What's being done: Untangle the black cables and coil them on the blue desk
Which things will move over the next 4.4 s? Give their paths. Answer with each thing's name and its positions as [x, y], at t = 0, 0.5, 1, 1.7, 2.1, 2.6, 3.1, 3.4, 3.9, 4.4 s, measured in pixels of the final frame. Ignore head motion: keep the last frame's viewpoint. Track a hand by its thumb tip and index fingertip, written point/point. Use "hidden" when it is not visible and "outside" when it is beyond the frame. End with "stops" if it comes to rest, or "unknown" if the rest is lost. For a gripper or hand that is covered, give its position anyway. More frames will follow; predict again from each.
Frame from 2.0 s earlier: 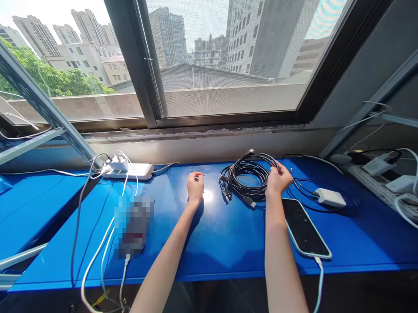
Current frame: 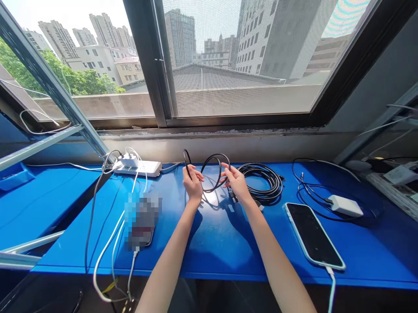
black cable: [209, 173] [202, 169] [208, 173] [208, 171] [205, 163] [196, 167] [190, 167] [190, 169] [187, 169] [191, 166]
left hand: [188, 164]/[195, 170] [150, 171]/[157, 173] unknown
right hand: [222, 167]/[218, 164] [244, 158]/[232, 156] [218, 172]/[216, 172] [225, 167]/[217, 162] [246, 159]/[238, 157] [221, 170]/[210, 166] [205, 186]/[194, 177] [206, 193]/[192, 189] [206, 191]/[194, 189] [209, 179]/[202, 173]

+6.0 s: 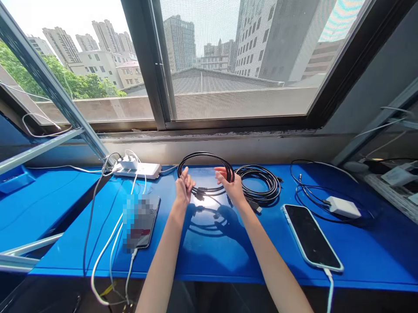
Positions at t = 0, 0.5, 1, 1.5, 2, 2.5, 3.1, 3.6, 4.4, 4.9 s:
black cable: [205, 172] [215, 175] [203, 179] [208, 174] [211, 181] [212, 187] [213, 191] [211, 194] stops
left hand: [189, 163]/[185, 183] [209, 177]/[206, 196] [214, 183]/[216, 189] [192, 171]/[193, 167] [202, 177]/[201, 174] [195, 169]/[201, 179] [203, 172]/[204, 172] [207, 172]/[205, 179] [202, 168]/[197, 184] [206, 178]/[196, 184]
right hand: [216, 172]/[218, 177] [227, 171]/[230, 192] [206, 184]/[217, 203] [218, 171]/[218, 168] [213, 177]/[216, 165] [215, 174]/[213, 170] [220, 174]/[215, 172] [216, 174]/[215, 173] [215, 175]/[214, 175] [218, 180]/[216, 173]

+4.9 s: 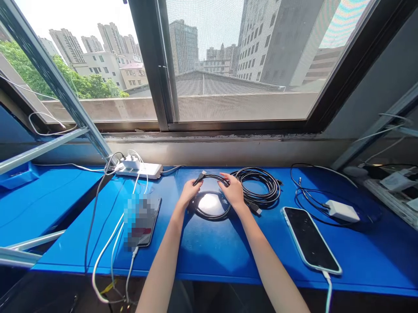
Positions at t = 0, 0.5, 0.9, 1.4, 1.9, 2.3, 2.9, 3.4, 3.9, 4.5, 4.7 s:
black cable: [212, 196] [206, 186] [201, 188] [189, 183] [201, 185] [202, 189] [205, 187] [204, 183] [201, 184] stops
left hand: [207, 179]/[197, 185] [193, 180]/[191, 183] [186, 179]/[185, 184] [174, 172]/[177, 180] [187, 179]/[189, 183] [175, 176]/[181, 190] [209, 207]/[208, 204] [217, 195]/[215, 195] [215, 187]/[214, 194] [215, 188]/[213, 196] [215, 200]/[214, 197]
right hand: [218, 181]/[217, 175] [218, 185]/[217, 175] [216, 183]/[213, 174] [210, 186]/[209, 187] [218, 184]/[220, 182] [220, 188]/[218, 185] [220, 184]/[216, 180] [225, 180]/[219, 179] [226, 180]/[221, 179] [269, 186]/[271, 178] [269, 186]/[273, 178]

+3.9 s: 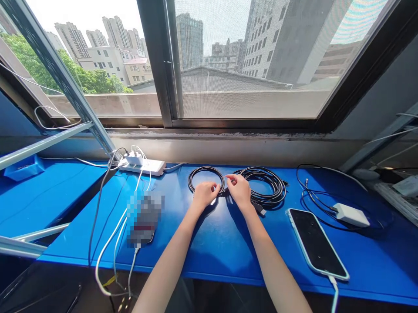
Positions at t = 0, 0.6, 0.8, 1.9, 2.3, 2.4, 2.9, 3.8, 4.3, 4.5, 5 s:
black cable: [261, 186] [259, 185] [258, 185] [256, 175] [261, 173] [264, 173] [218, 187] [219, 188] [213, 188] [209, 186] [210, 179]
left hand: [218, 185]/[217, 192] [218, 187]/[216, 194] [219, 198]/[217, 196] [217, 186]/[216, 189] [219, 189]/[216, 189] [216, 182]/[215, 186] [193, 160]/[209, 173] [213, 173]/[209, 172] [196, 165]/[199, 172] [188, 163]/[194, 172] [180, 160]/[190, 172]
right hand: [231, 179]/[225, 177] [275, 186]/[277, 178] [275, 186]/[279, 179] [267, 170]/[270, 165] [284, 178]/[294, 174] [288, 179]/[300, 175] [231, 173]/[230, 164] [225, 174]/[221, 165] [229, 170]/[225, 174] [224, 176]/[222, 178] [238, 171]/[234, 175]

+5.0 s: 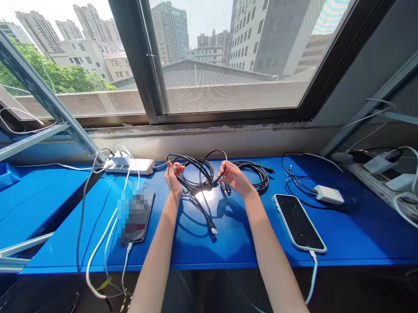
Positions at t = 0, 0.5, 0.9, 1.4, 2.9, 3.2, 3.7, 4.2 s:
black cable: [198, 174] [198, 176] [200, 178] [209, 177] [202, 184] [201, 183] [205, 182] [208, 178]
left hand: [167, 157]/[178, 168] [151, 156]/[163, 173] [155, 157]/[169, 171] [152, 156]/[164, 167] [181, 160]/[191, 169] [183, 163]/[192, 171] [194, 162]/[195, 172] [195, 162]/[191, 167]
right hand: [223, 164]/[221, 168] [257, 154]/[252, 155] [251, 167]/[242, 160] [273, 200]/[269, 200] unknown

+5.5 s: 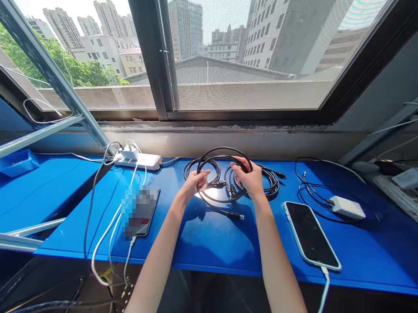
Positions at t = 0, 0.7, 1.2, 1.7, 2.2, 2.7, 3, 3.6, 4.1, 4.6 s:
black cable: [223, 177] [228, 165] [229, 171] [223, 169] [220, 175] [229, 171] [229, 170] [233, 165] [226, 169] [223, 162]
left hand: [212, 170]/[199, 180] [215, 166]/[204, 180] [214, 168]/[199, 181] [205, 163]/[193, 181] [208, 165]/[199, 183] [215, 172]/[204, 186] [210, 167]/[196, 187] [214, 170]/[210, 194] [222, 178]/[229, 204] [214, 166]/[218, 174]
right hand: [230, 164]/[230, 160] [248, 157]/[249, 151] [245, 158]/[247, 153] [238, 158]/[239, 167] [234, 160]/[241, 175] [246, 155]/[253, 171] [247, 157]/[256, 172] [252, 159]/[260, 177] [244, 162]/[253, 183] [242, 160]/[245, 183]

